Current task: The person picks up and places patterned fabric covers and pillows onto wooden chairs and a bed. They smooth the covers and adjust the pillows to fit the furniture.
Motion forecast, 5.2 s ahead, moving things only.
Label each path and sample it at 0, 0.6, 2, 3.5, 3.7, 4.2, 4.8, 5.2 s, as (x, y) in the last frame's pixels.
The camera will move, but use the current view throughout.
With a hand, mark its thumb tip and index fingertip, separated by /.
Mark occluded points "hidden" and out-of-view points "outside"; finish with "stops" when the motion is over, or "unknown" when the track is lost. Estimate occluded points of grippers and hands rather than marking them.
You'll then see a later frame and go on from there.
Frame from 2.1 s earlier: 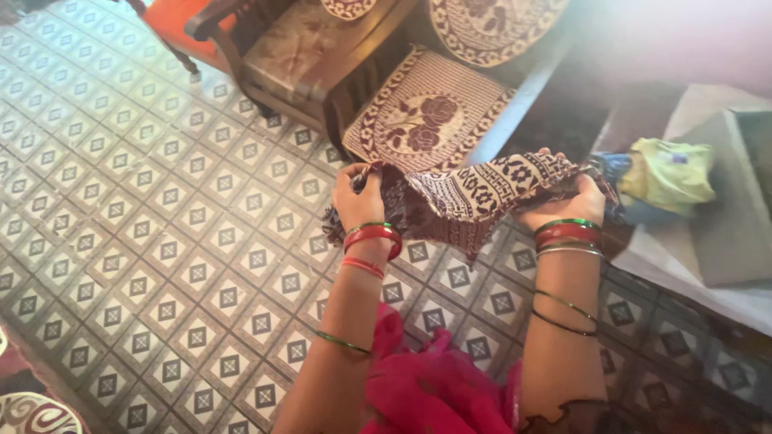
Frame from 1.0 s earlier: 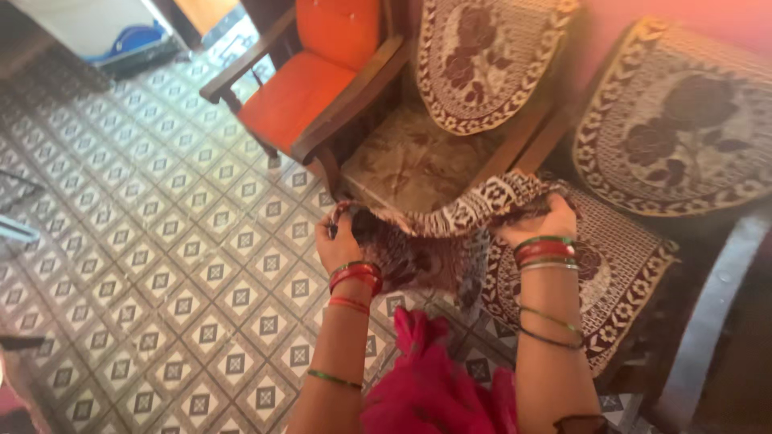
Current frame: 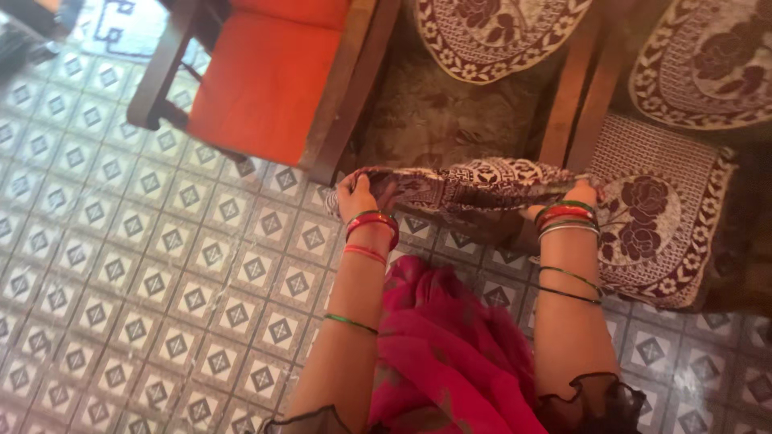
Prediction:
maroon floral rectangular seat cover: (464, 193) (459, 135) (451, 110) (444, 147) (442, 145) (464, 185) (458, 103) (462, 88)
left hand: (361, 177)/(360, 174) (392, 66)/(382, 63) (445, 84)/(454, 67) (424, 156)/(428, 154) (426, 156)/(425, 158) (448, 214)/(442, 212) (473, 58)/(464, 43) (459, 55)/(460, 32)
right hand: (548, 162)/(569, 176) (590, 127)/(569, 118) (473, 99)/(486, 77) (450, 177)/(452, 166) (454, 173)/(451, 171) (479, 231)/(476, 229) (534, 67)/(535, 72) (545, 57)/(556, 51)

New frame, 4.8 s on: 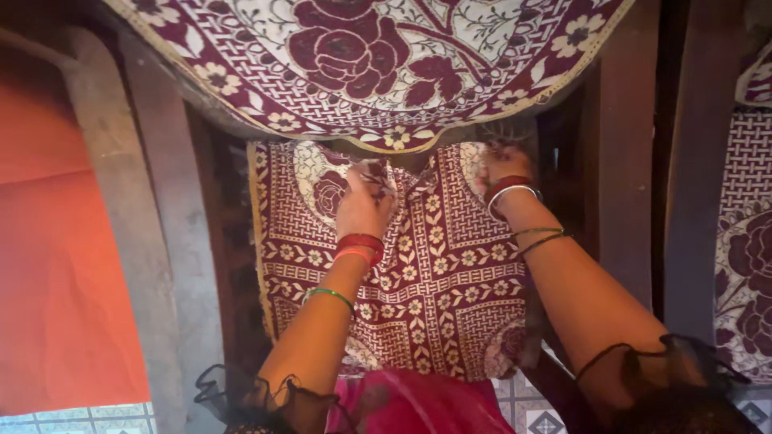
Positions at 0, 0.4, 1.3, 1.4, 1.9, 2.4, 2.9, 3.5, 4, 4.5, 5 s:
maroon floral rectangular seat cover: (398, 263) (393, 242) (382, 239) (382, 239) (384, 253) (381, 269) (387, 259) (385, 263) (386, 290) (397, 327) (431, 371)
left hand: (390, 195)/(363, 173) (364, 188)/(345, 148) (292, 148)/(283, 155) (300, 149)/(288, 156) (296, 198)/(263, 172) (260, 185)/(252, 183) (321, 195)/(300, 178) (387, 297)/(337, 244) (347, 373)/(346, 324) (320, 413)/(342, 387) outside
right hand: (484, 151)/(487, 153) (490, 123)/(504, 111) (414, 134)/(433, 133) (421, 129)/(429, 133) (383, 188)/(388, 186) (362, 186)/(371, 176) (370, 208)/(374, 181) (384, 261)/(398, 216) (400, 339)/(423, 298) (415, 401)/(409, 353) outside/(447, 424)

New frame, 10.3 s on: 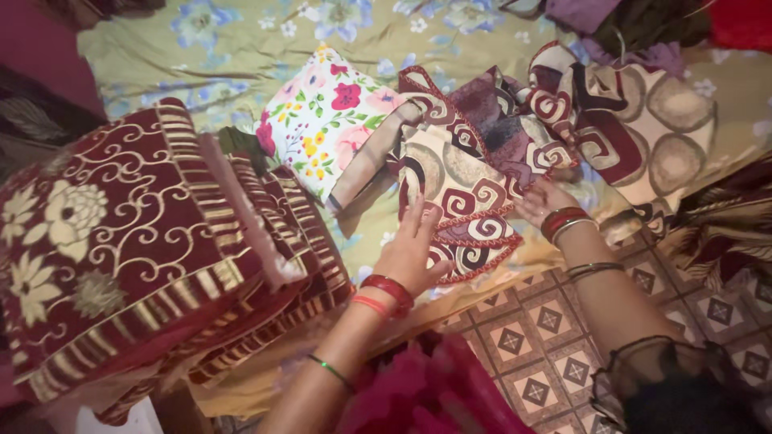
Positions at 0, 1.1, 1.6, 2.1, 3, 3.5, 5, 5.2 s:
swirl-patterned rounded backrest cover: (456, 199) (457, 160) (353, 150) (314, 126) (265, 332) outside outside outside
left hand: (448, 267)/(432, 210) (403, 96)/outside (327, 78)/(299, 36) (238, 80)/(229, 47) (149, 407)/(132, 387) outside outside outside
right hand: (537, 179)/(530, 182) outside outside outside (152, 226)/(143, 211) outside outside outside

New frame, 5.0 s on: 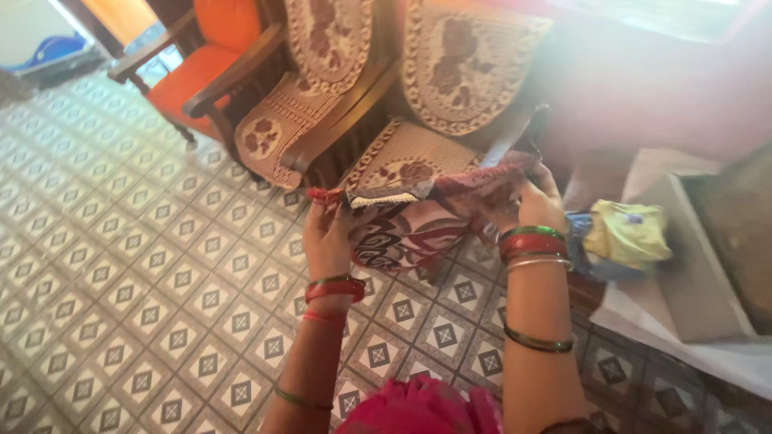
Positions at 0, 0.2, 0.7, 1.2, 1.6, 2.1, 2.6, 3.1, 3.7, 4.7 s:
swirl-patterned rounded backrest cover: (422, 223) (372, 196) (255, 123) (182, 60) (163, 35) outside outside outside outside outside
left hand: (342, 201)/(340, 191) (296, 177)/(298, 170) (187, 93)/(190, 90) (113, 23)/(118, 24) (96, 5)/(100, 6) outside outside outside outside outside
right hand: (512, 169)/(518, 157) (441, 136)/(447, 126) (316, 62)/(329, 51) (242, 5)/(253, 4) outside outside outside outside outside outside

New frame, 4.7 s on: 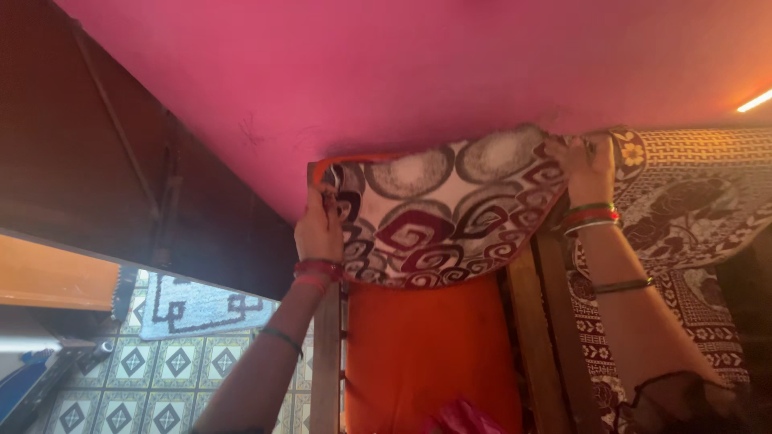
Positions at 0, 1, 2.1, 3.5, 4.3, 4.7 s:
swirl-patterned rounded backrest cover: (440, 217) (422, 186) (435, 178) (419, 187) (421, 181) (428, 191)
left hand: (328, 201)/(329, 189) (348, 168)/(338, 154) (349, 146)/(348, 155) (353, 145)/(349, 146) (393, 208)/(402, 164) (373, 230)/(396, 219)
right hand: (573, 141)/(576, 134) (494, 152)/(505, 139) (379, 148)/(386, 154) (506, 150)/(514, 138) (487, 171)/(521, 157) (452, 259)/(478, 239)

